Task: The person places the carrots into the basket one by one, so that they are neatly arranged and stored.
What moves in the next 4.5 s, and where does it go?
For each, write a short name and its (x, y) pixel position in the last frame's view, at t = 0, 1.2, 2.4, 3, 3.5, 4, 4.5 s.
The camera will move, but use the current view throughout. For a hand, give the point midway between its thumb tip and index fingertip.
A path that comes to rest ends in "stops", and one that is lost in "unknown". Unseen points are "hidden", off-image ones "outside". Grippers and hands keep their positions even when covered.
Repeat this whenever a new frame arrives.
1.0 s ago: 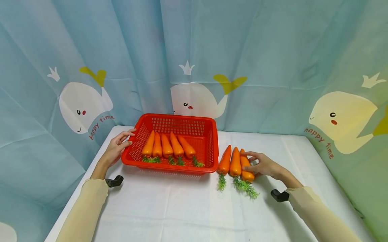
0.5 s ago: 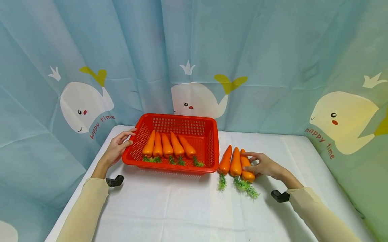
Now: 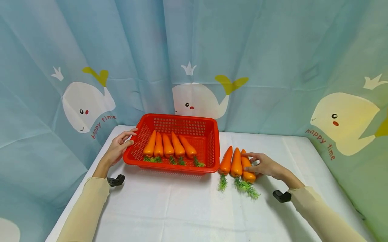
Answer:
orange carrot with green leaves: (247, 169) (255, 153) (217, 130) (185, 133) (167, 137) (165, 139) (164, 140)
right hand: (251, 162) (259, 150) (221, 126) (189, 129) (172, 133) (169, 135) (168, 136)

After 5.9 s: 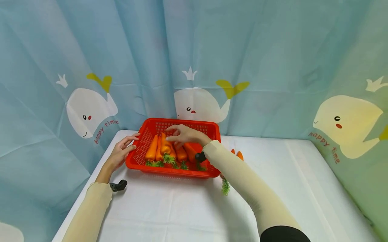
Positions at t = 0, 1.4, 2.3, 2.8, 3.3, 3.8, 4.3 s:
orange carrot with green leaves: (240, 156) (240, 156) (240, 156) (240, 156) (240, 156) (240, 156) (237, 168)
right hand: (174, 136) (230, 133) (265, 138) (259, 141) (249, 153) (244, 159) (242, 162)

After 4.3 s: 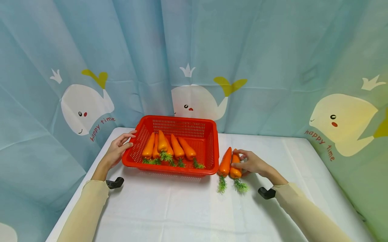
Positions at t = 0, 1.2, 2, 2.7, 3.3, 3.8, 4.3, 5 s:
orange carrot with green leaves: (235, 165) (238, 165) (248, 143) (249, 136) (226, 132) (198, 131) (182, 136) (174, 142)
right hand: (239, 159) (242, 159) (253, 139) (254, 131) (231, 127) (201, 128) (185, 132) (178, 137)

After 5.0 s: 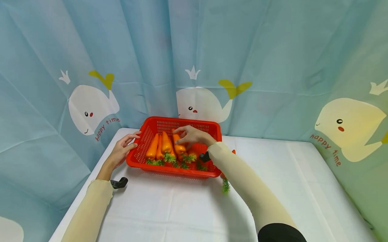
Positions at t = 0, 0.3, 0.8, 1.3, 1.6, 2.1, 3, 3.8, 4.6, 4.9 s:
right hand: (182, 139) (180, 140) (179, 141) (178, 141) (179, 140) (185, 135) (227, 131) (255, 142) (242, 154) (237, 158)

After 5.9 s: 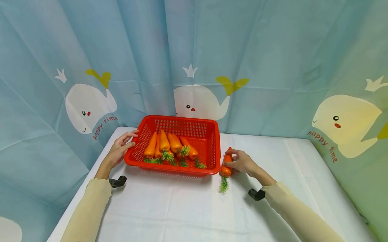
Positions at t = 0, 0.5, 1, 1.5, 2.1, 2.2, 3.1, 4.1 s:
orange carrot with green leaves: (227, 163) (230, 165) (241, 153) (224, 135) (178, 127) (172, 127) (150, 136) (148, 141)
right hand: (232, 159) (235, 161) (246, 149) (228, 132) (182, 126) (176, 125) (153, 132) (153, 136)

